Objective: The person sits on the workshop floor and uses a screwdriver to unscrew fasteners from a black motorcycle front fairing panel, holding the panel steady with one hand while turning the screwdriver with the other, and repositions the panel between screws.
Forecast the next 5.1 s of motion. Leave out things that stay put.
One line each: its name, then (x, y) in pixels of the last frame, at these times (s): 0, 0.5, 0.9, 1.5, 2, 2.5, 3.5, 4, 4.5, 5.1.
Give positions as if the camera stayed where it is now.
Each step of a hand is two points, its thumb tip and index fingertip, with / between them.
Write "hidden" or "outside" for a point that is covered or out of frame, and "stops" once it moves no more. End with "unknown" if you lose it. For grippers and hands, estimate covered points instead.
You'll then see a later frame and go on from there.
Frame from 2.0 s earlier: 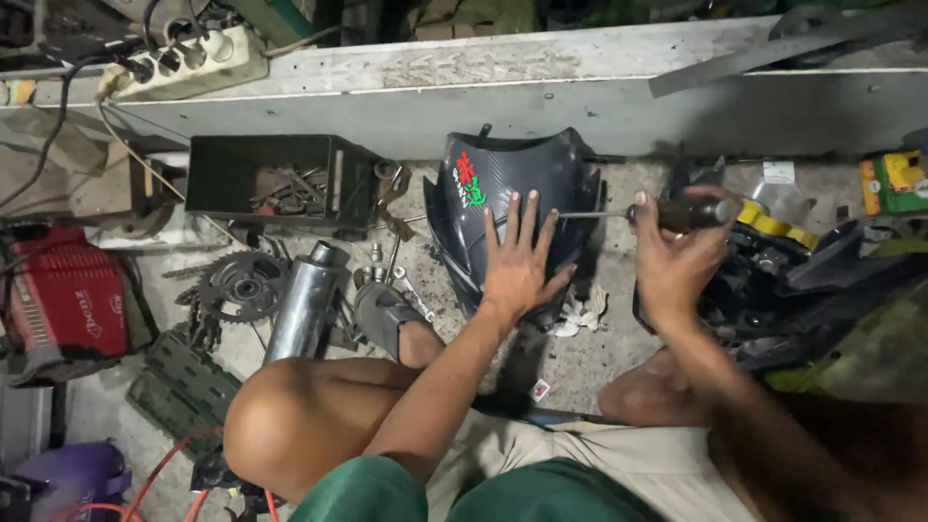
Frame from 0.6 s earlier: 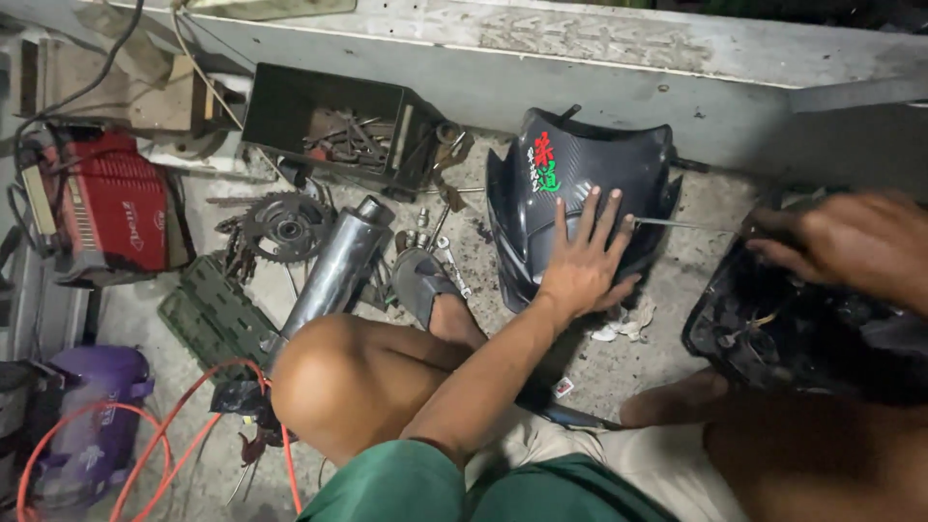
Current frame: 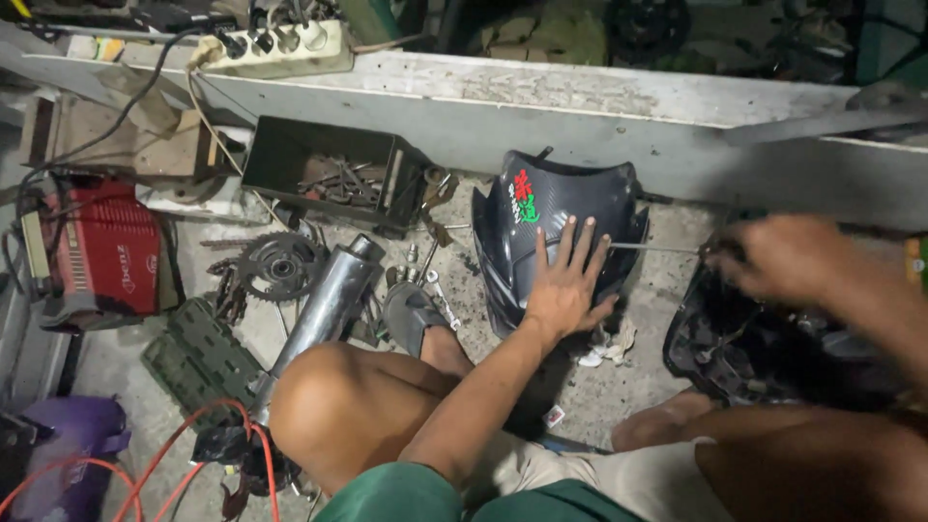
black motorcycle front fairing with red and green sticker: (560, 235) (560, 233) (566, 230) (566, 257) (555, 237) (558, 251) (556, 260) (555, 244) stops
long screwdriver with dark handle: (705, 252) (708, 248) (717, 240) (701, 260) (690, 228) (685, 240) (675, 269) (707, 256) stops
left hand: (614, 299)/(604, 236) (615, 297)/(605, 234) (617, 284)/(608, 225) (581, 288)/(553, 253) (494, 337)/(501, 335) (485, 329)/(518, 313) (503, 300)/(473, 305) (606, 259)/(622, 251) (607, 249)/(618, 235) (601, 255)/(618, 234)
right hand: (735, 269)/(761, 267) (754, 271)/(739, 237) (743, 269)/(749, 239) (715, 283)/(729, 251) (726, 246)/(716, 228) unknown

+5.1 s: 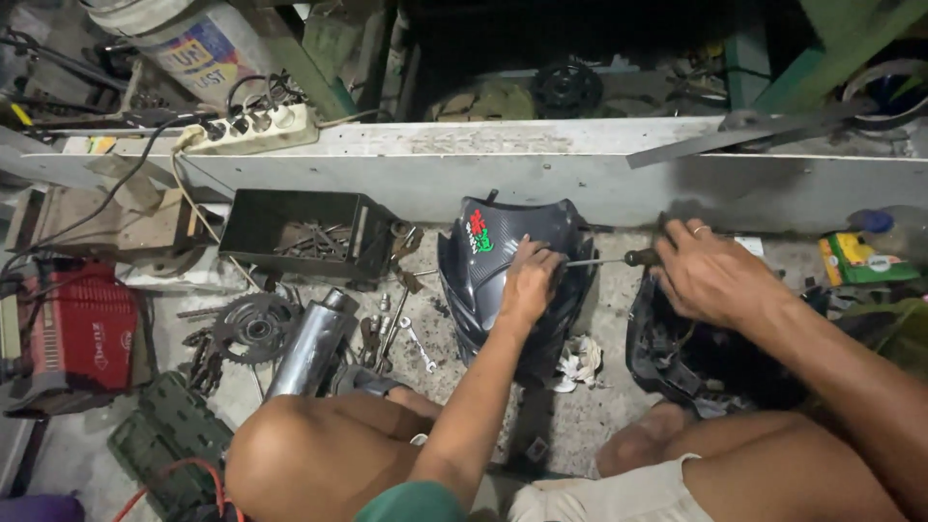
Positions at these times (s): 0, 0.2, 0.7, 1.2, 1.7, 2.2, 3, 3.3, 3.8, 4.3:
black motorcycle front fairing with red and green sticker: (515, 278) (516, 280) (515, 277) (524, 270) (528, 321) (509, 318) (543, 256) (536, 253) (530, 243) (553, 229)
long screwdriver with dark handle: (635, 258) (637, 260) (632, 262) (632, 275) (634, 399) (616, 446) (617, 360) (611, 340) (610, 333) (596, 329)
black fairing assembly with yellow part: (718, 355) (718, 355) (718, 355) (718, 355) (718, 355) (718, 355) (718, 355) (718, 355) (718, 355) (729, 316)
left hand: (552, 280)/(562, 259) (552, 287)/(564, 259) (558, 283)/(564, 260) (553, 211)/(529, 209) (565, 290)/(538, 290) (544, 335)/(518, 334) (567, 248)/(547, 234) (557, 266)/(551, 229) (558, 277)/(565, 271) (643, 295)/(612, 293)
right hand: (668, 276)/(667, 243) (677, 264)/(668, 249) (668, 267)/(660, 254) (648, 296)/(654, 281) (680, 431)/(668, 407) (642, 475)/(644, 467) (641, 390)/(637, 395) (631, 356)/(621, 366) (612, 352)/(617, 355) (603, 374)/(614, 356)

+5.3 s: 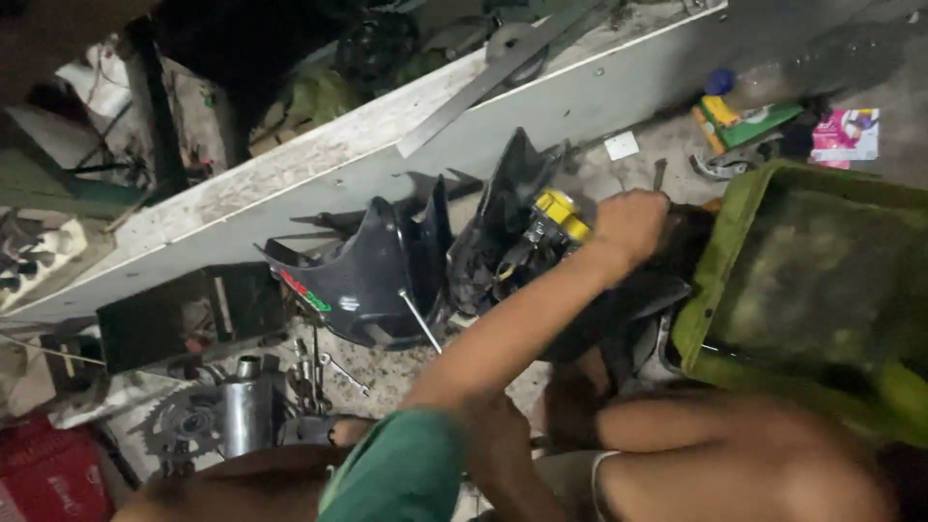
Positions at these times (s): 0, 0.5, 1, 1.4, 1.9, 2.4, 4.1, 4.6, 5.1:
long screwdriver with dark handle: (442, 352) (462, 362) (483, 372) (503, 382) (496, 374) (451, 374) hidden hidden (482, 362)
black fairing assembly with yellow part: (544, 261) (512, 291) stops
slim dark metal hand tool: (658, 180) (659, 166) (721, 195) (277, 273) (151, 306) (381, 217) hidden hidden hidden
left hand: (666, 214)/(645, 216) (656, 192)/(648, 196) (683, 224)/(696, 197) (309, 295)/(315, 272) (210, 337)/(210, 321) (382, 276)/(361, 226) (288, 394)/(283, 386) (235, 415)/(256, 404) (47, 482)/(62, 434)

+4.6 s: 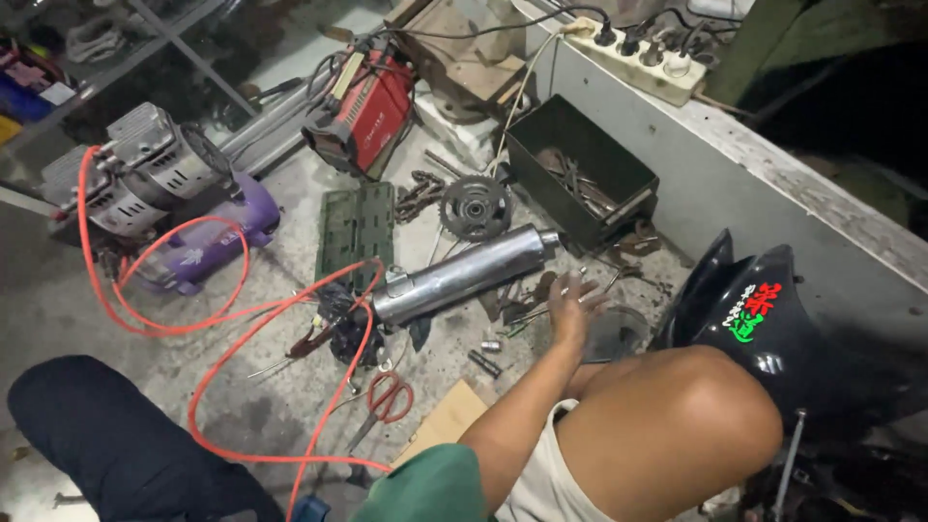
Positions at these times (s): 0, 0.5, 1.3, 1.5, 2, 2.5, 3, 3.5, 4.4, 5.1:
black motorcycle front fairing with red and green sticker: (798, 348) (798, 348) (810, 381) (804, 378) (804, 383) (799, 381) stops
left hand: (575, 272)/(569, 275) (852, 322)/(879, 300) (821, 445)/(831, 445) (813, 444)/(822, 444) (814, 452)/(826, 448) (811, 448)/(825, 448) (806, 442)/(822, 446) (803, 444)/(820, 449) (798, 444)/(811, 444) (801, 446)/(812, 445)

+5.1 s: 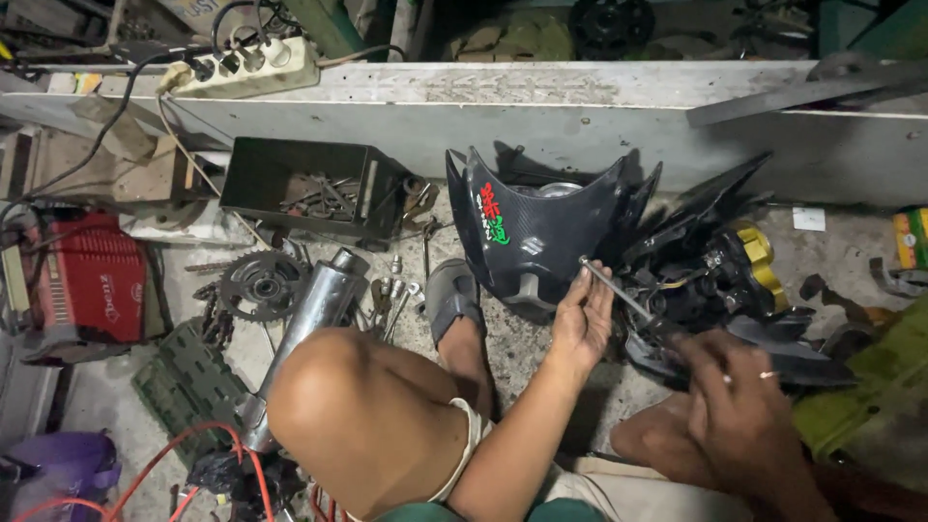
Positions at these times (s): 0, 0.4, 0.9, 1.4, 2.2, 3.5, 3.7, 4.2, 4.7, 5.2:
right hand: (701, 385)/(680, 340) (689, 393)/(679, 350) (682, 393)/(674, 342) (681, 395)/(692, 340) (689, 390)/(679, 348) (674, 379)/(707, 338) (703, 397)/(700, 358) (700, 392)/(694, 338) (701, 389)/(690, 342) (687, 389)/(707, 334)

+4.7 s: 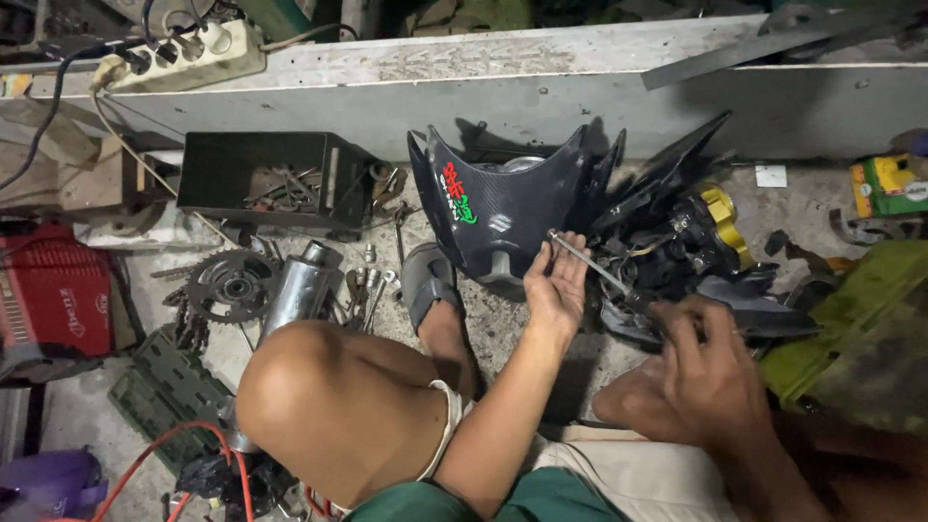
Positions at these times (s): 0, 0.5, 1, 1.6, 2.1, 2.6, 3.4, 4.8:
long screwdriver with dark handle: (632, 296) (630, 299) (618, 310) (620, 306) (658, 290) (658, 288) (652, 290) (649, 291)
right hand: (670, 352)/(657, 307) (657, 353)/(673, 297) (665, 342)/(651, 327) (645, 355)/(651, 331) (691, 337)/(692, 311) (693, 340)/(693, 311) (686, 338)/(685, 311) (681, 337)/(679, 310)

